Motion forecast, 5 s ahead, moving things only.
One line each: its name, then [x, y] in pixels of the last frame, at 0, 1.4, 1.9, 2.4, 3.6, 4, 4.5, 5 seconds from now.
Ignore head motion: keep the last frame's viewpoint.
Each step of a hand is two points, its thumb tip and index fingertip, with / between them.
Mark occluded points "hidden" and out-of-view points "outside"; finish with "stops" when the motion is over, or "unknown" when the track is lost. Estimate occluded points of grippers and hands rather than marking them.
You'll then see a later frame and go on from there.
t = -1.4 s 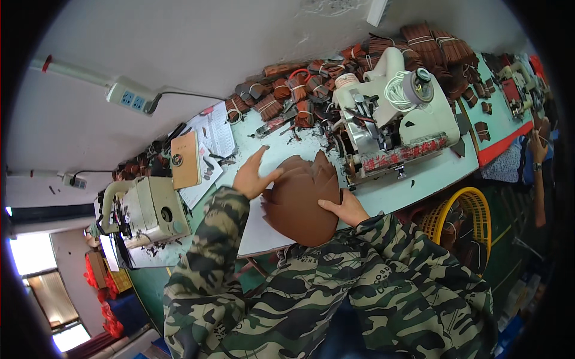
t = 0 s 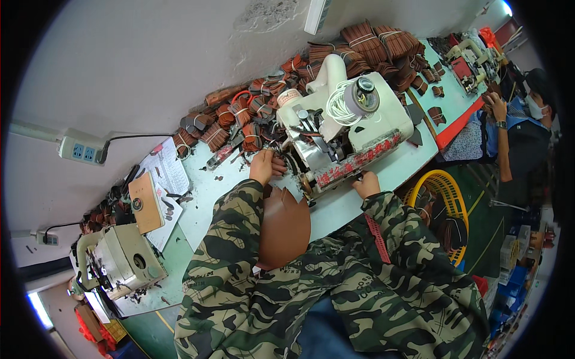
stack of brown leather pieces: [285, 226] [285, 226] [277, 230] [266, 227] [288, 214] [299, 177] stops
notched brown leather piece: hidden hidden hidden hidden hidden [324, 226] [341, 190] [401, 100]
left hand: [270, 147]/[276, 154] [275, 186]/[272, 169] [261, 219]/[249, 202] [232, 229]/[233, 226] [251, 206]/[246, 194] [310, 206]/[312, 199] [313, 162]/[307, 167] [253, 203]/[243, 192]
right hand: [353, 183]/[357, 177] [354, 181]/[357, 174] [352, 179]/[356, 173] [287, 233]/[285, 225] [338, 185]/[342, 182] [367, 199]/[353, 187] [356, 181]/[352, 181] [408, 140]/[404, 122]

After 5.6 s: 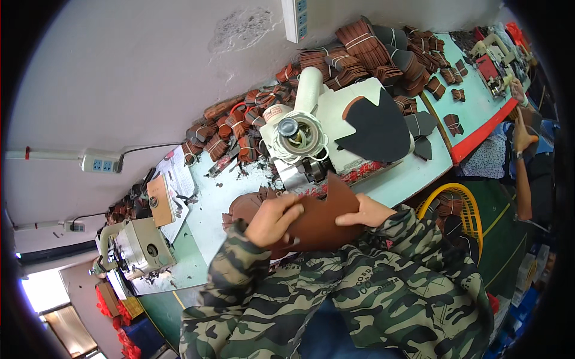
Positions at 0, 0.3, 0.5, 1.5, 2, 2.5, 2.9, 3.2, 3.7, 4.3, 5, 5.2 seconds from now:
notched brown leather piece: [319, 219] [322, 207] [321, 209] [379, 129] [379, 129] [379, 129] hidden hidden hidden hidden hidden hidden
notched brown leather piece: hidden hidden hidden hidden [325, 210] [342, 192] [385, 130] [385, 130] [385, 130] hidden hidden hidden
notched brown leather piece: hidden hidden hidden hidden hidden hidden hidden [312, 227] [325, 208] [388, 127] stops
notched brown leather piece: hidden hidden hidden hidden hidden hidden hidden hidden hidden hidden [323, 209] [351, 176]
left hand: [299, 211]/[299, 212] [297, 178]/[296, 182] [302, 175]/[296, 179] [248, 210]/[243, 201] [300, 196]/[300, 201] [275, 176]/[272, 176] [249, 213]/[245, 201] [295, 216]/[296, 215] [302, 176]/[299, 182] [249, 215]/[246, 207] [300, 175]/[298, 181] [267, 185]/[264, 183]
right hand: [338, 220]/[329, 209] [337, 195]/[333, 195] [338, 214]/[332, 212] [336, 208]/[334, 193] [340, 208]/[334, 205] [361, 198]/[352, 196] [364, 183]/[363, 161] [338, 225]/[326, 203] [338, 216]/[333, 215] [338, 213]/[335, 190] [337, 211]/[332, 211] [375, 186]/[367, 180]

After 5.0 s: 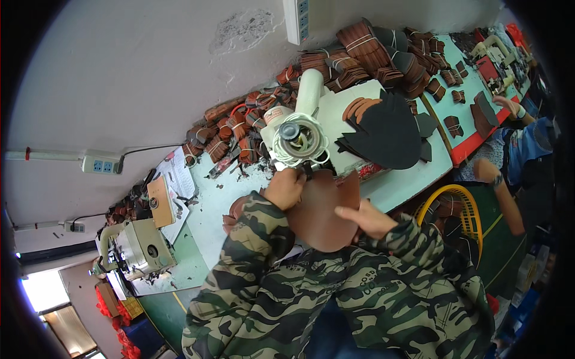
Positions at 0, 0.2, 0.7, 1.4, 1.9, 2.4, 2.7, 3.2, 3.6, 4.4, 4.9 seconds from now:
notched brown leather piece: [323, 211] [352, 177] [388, 135] [388, 135] [388, 135] hidden hidden hidden hidden hidden hidden
notched brown leather piece: hidden hidden hidden [305, 233] [323, 209] [396, 126] [391, 126] [391, 126] [391, 126] hidden hidden
notched brown leather piece: hidden hidden hidden hidden hidden hidden [292, 241] [323, 210] [417, 150] [390, 136] [390, 136]
left hand: [301, 177]/[299, 183] [267, 187]/[265, 185] [246, 210]/[243, 204] [302, 233]/[303, 232] [301, 175]/[298, 179] [244, 212]/[242, 202] [283, 235]/[289, 228] [297, 180]/[295, 183] [249, 202]/[242, 198] [300, 203]/[302, 205] [300, 181]/[298, 189]
right hand: [338, 212]/[333, 213] [376, 188]/[368, 181] [342, 212]/[339, 192] [343, 233]/[328, 207] [336, 215]/[331, 217] [388, 173]/[388, 148] [337, 235]/[330, 209] [335, 203]/[331, 201] [413, 166]/[405, 151] [340, 216]/[334, 208] [340, 225]/[332, 229]

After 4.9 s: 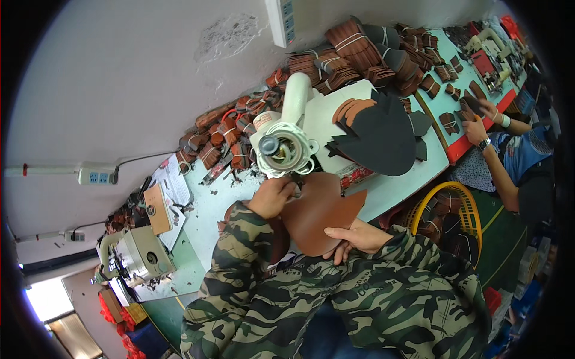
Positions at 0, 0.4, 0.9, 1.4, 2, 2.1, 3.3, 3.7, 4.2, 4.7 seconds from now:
notched brown leather piece: [320, 214] [382, 134] [381, 138] [381, 138] hidden hidden hidden hidden hidden hidden
notched brown leather piece: hidden hidden [312, 225] [315, 217] [382, 133] [382, 133] [371, 150] hidden hidden hidden
notched brown leather piece: hidden hidden hidden hidden hidden hidden [395, 115] [380, 143] stops
notched brown leather piece: hidden hidden hidden hidden hidden hidden hidden hidden [273, 246] [314, 221]
left hand: [292, 186]/[290, 193] [240, 220]/[234, 210] [290, 216]/[294, 215] [293, 183]/[291, 187] [241, 219]/[234, 208] [241, 219]/[233, 210] [241, 214]/[236, 204] [240, 216]/[238, 209] [262, 230]/[264, 223] [289, 201]/[290, 201]
right hand: [332, 229]/[325, 233] [384, 175]/[382, 151] [334, 223]/[325, 210] [330, 221]/[327, 222] [378, 172]/[380, 145] [372, 173]/[376, 147] [407, 163]/[401, 140] [332, 210]/[330, 191] [311, 186]/[318, 179] [331, 216]/[325, 214]

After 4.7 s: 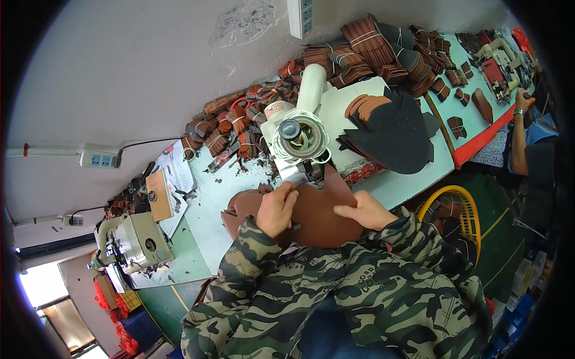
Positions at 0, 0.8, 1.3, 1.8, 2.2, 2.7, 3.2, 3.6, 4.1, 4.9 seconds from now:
notched brown leather piece: [322, 214] [409, 118] [403, 133] [403, 133] [403, 133] hidden hidden hidden hidden hidden
notched brown leather piece: hidden hidden [303, 233] [319, 208] [356, 178] [404, 129] [402, 133] [402, 133] hidden hidden
notched brown leather piece: hidden hidden hidden hidden hidden hidden [322, 207] [338, 201] [403, 133] [403, 133]
left hand: [298, 192]/[299, 192] [250, 202]/[246, 192] [284, 224]/[288, 218] [294, 180]/[291, 186] [271, 175]/[268, 176] [248, 204]/[243, 194] [297, 186]/[295, 189] [287, 177]/[285, 179] [246, 204]/[240, 198] [298, 183]/[295, 182]
right hand: [339, 210]/[333, 208] [416, 167]/[418, 140] [350, 218]/[343, 192] [338, 203]/[334, 204] [380, 195]/[369, 187] [391, 173]/[394, 146] [338, 202]/[334, 202] [352, 213]/[344, 210] [383, 176]/[388, 153] [340, 198]/[336, 197]

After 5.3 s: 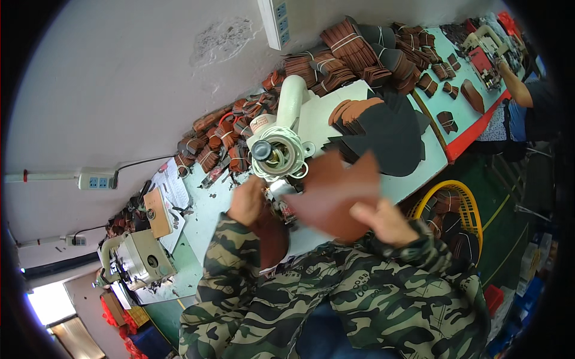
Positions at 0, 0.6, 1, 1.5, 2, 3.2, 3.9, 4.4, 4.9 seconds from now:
notched brown leather piece: [335, 196] [391, 140] [391, 140] [391, 140] hidden hidden hidden hidden hidden
notched brown leather piece: hidden hidden hidden [317, 217] [383, 158] [394, 140] hidden hidden hidden
notched brown leather piece: hidden hidden hidden hidden hidden [315, 217] [394, 140] stops
notched brown leather piece: hidden hidden hidden hidden hidden hidden hidden [316, 217] [328, 206]
left hand: [266, 187]/[262, 185] [242, 218]/[236, 208] [247, 223]/[244, 217] [291, 197]/[288, 201] [251, 196]/[247, 191] [294, 187]/[291, 192] [248, 224]/[244, 215] [288, 196]/[286, 199] [275, 185]/[277, 191]
right hand: [364, 205]/[356, 200] [354, 206]/[354, 185] [343, 219]/[337, 198] [332, 210]/[328, 207] [402, 187]/[394, 178] [328, 222]/[325, 223] [343, 222]/[340, 196] [329, 208]/[326, 206] [347, 215]/[339, 215]

